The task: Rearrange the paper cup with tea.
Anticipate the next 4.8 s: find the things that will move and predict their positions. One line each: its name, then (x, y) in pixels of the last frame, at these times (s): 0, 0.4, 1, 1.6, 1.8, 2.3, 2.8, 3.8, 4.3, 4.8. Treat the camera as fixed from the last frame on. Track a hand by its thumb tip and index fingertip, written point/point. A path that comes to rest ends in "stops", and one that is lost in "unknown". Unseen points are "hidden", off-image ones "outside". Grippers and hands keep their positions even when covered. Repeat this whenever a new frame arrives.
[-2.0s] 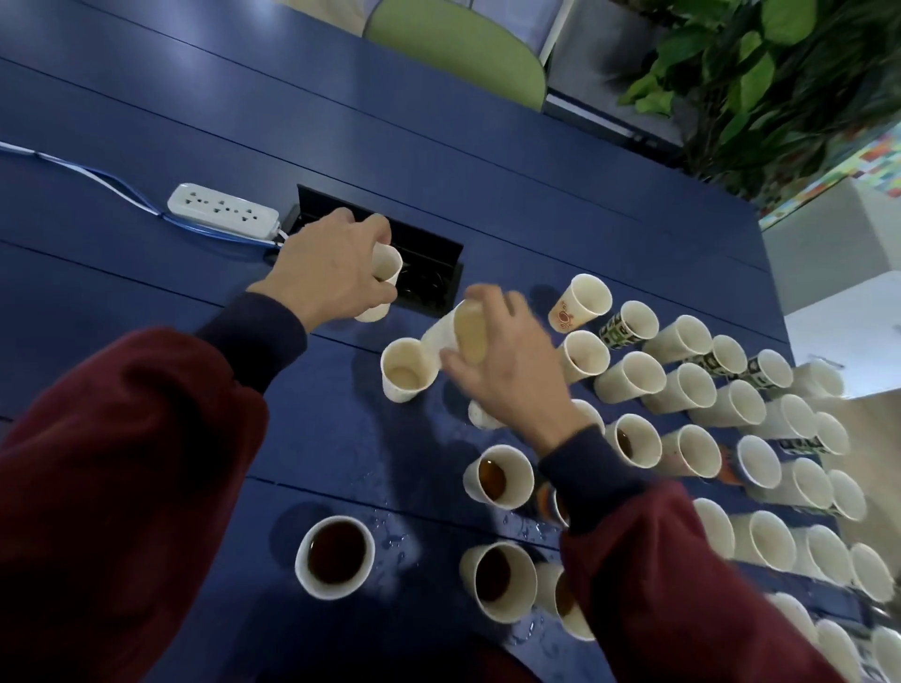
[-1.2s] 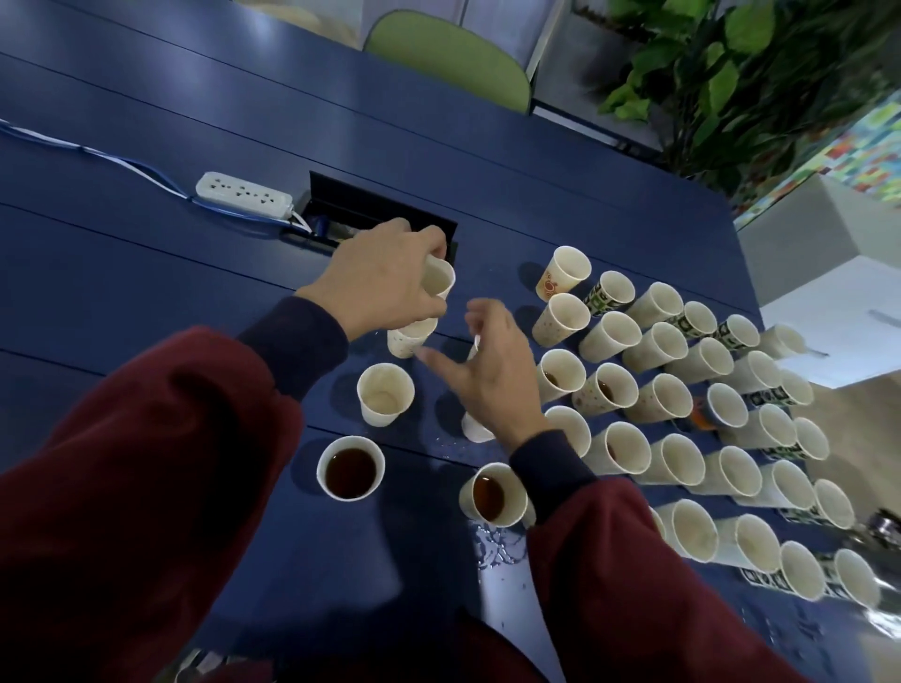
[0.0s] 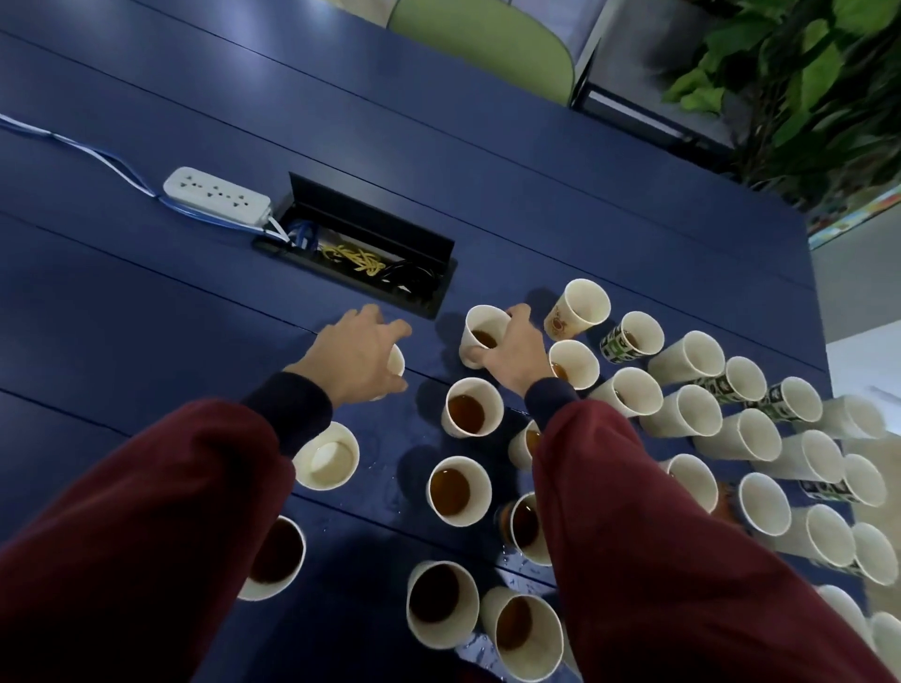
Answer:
white paper cup: (327, 456) (327, 456) (327, 456) (327, 456) (327, 456) (327, 456) (327, 456) (327, 456) (327, 456) (334, 534)
white paper cup: (393, 362) (379, 369) (351, 389) (351, 389) (355, 382) (362, 377) (379, 369) (381, 374) (361, 376) (366, 458)
white paper cup with dark tea: (273, 556) (273, 556) (273, 556) (274, 550) (307, 552) (351, 528) (504, 331) (504, 282) stops
left hand: (406, 383)/(406, 329) (391, 376)/(376, 325) (264, 485)/(262, 440) (305, 424)/(312, 390) (327, 425)/(332, 405) (332, 405)/(341, 385) (366, 350)/(381, 325) (352, 347)/(381, 339) (328, 365)/(337, 359) (333, 444)/(344, 442)
right hand: (468, 352)/(503, 321) (462, 345)/(516, 296) (216, 586)/(282, 522) (274, 568)/(295, 522) (321, 559)/(327, 535) (383, 532)/(368, 514) (558, 330)/(529, 315) (522, 281)/(527, 277) (353, 432)/(380, 428) (379, 533)/(383, 518)

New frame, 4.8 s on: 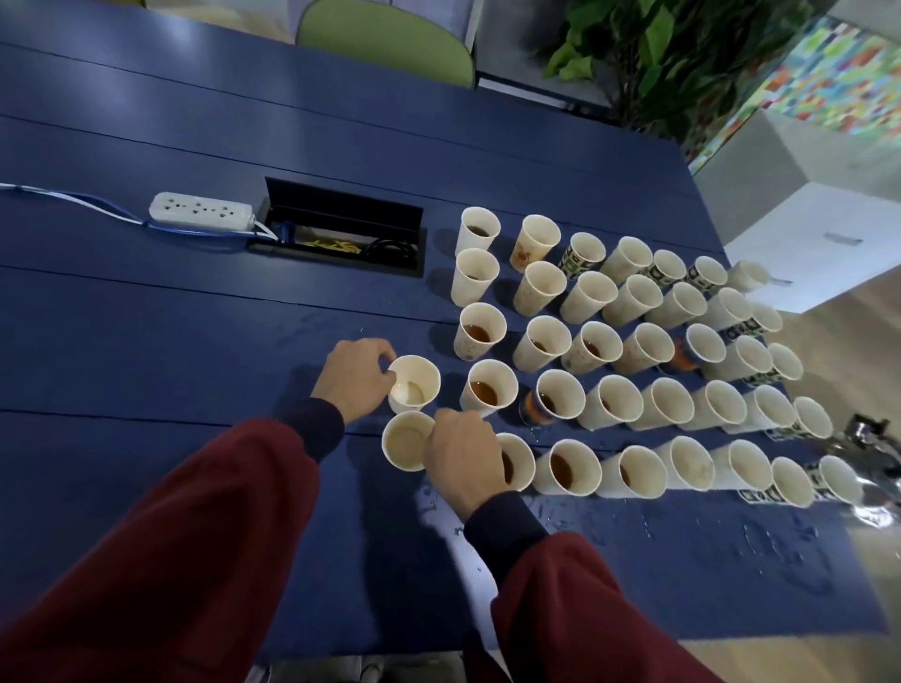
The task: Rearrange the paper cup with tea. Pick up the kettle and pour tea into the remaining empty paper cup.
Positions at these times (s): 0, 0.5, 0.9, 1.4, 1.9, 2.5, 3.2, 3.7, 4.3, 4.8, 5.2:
white paper cup: (408, 441) (404, 462) (410, 467) (424, 464) stops
white paper cup: (412, 383) (435, 388) (432, 382) (419, 380) stops
steel kettle with black handle: (870, 475) (870, 475) (870, 475) (870, 475) (870, 475) (870, 475) (870, 475) (874, 483) outside (890, 378) (681, 384)
left hand: (386, 373)/(394, 371) (412, 374)/(416, 371) (409, 369)/(412, 367) (400, 354)/(391, 350) (528, 347)/(521, 345) (815, 425)/(804, 423) (882, 441)/(882, 441) (879, 428)/(880, 426) outside (850, 325)/(820, 310) (598, 344)/(602, 328)
right hand: (446, 426)/(442, 419) (436, 449)/(442, 461) (445, 448)/(445, 454) (454, 432)/(465, 444) (578, 414)/(580, 423) (868, 457)/(862, 463) outside outside outside outside (704, 283)/(699, 319)

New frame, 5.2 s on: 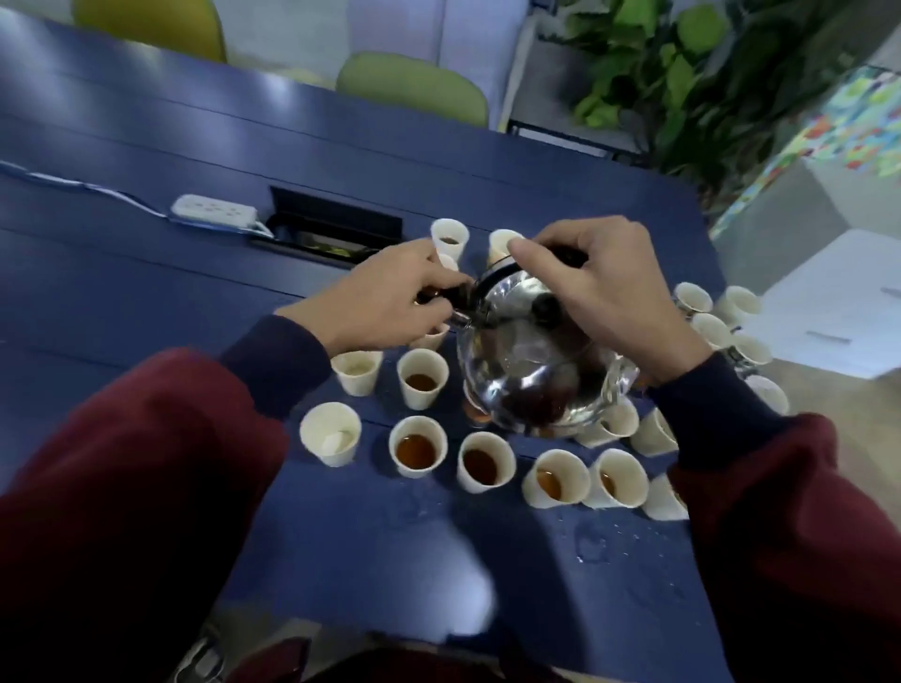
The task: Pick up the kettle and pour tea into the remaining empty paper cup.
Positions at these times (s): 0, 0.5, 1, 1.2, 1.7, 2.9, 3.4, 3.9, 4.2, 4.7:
white paper cup: (331, 432) (331, 432) (344, 431) (350, 429) (361, 424) (380, 425) (380, 426) (401, 453) stops
steel kettle with black handle: (542, 355) (429, 371) (411, 397) (422, 385) (430, 363) (423, 361) (406, 394) (430, 317) (439, 307) (444, 269)
left hand: (446, 302)/(471, 297) (317, 443)/(304, 367) (343, 455)/(335, 406) (340, 454)/(335, 406) (337, 449)/(337, 404) (334, 448)/(334, 397) (339, 443)/(328, 384) (355, 377)/(338, 337) (359, 378)/(351, 339) (354, 379)/(350, 341)
right hand: (515, 237)/(528, 278) (357, 284)/(374, 307) (316, 324)/(349, 343) (319, 336)/(349, 354) (316, 337)/(351, 352) (309, 332)/(337, 348) (341, 298)/(367, 325) (354, 242)/(376, 258) (341, 251)/(360, 260) (323, 257)/(345, 260)

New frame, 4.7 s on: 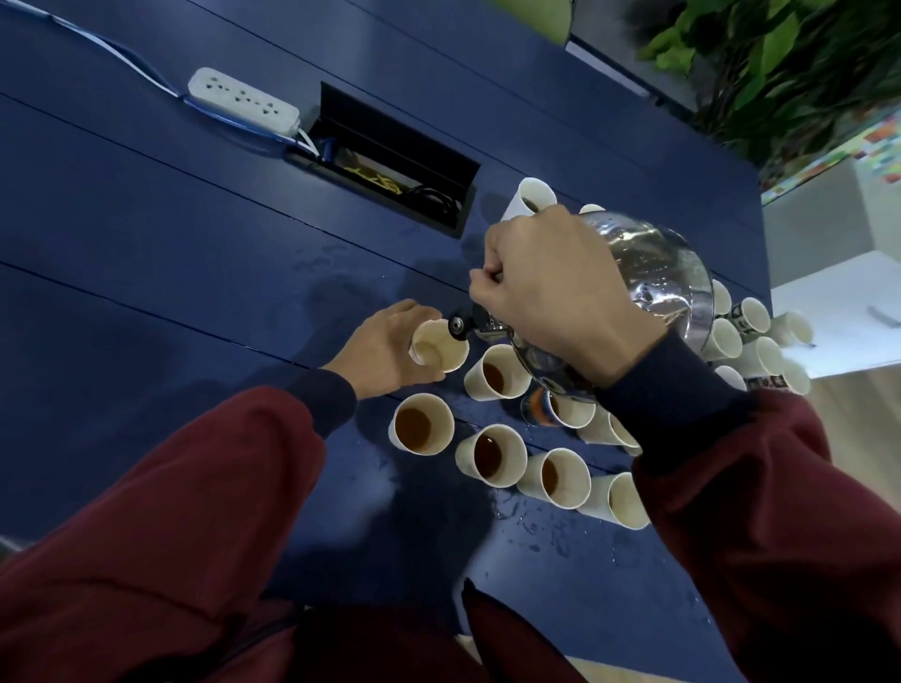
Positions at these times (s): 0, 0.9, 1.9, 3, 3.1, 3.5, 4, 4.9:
steel kettle with black handle: (619, 301) (633, 294) (594, 366) (833, 489) (833, 494) outside outside outside
left hand: (447, 379)/(439, 329) (443, 373)/(438, 317) (437, 329)/(436, 280) outside/(847, 365) outside/(863, 386) outside outside outside
right hand: (477, 257)/(498, 262) (481, 259)/(502, 270) (548, 237)/(569, 263) outside outside outside outside outside

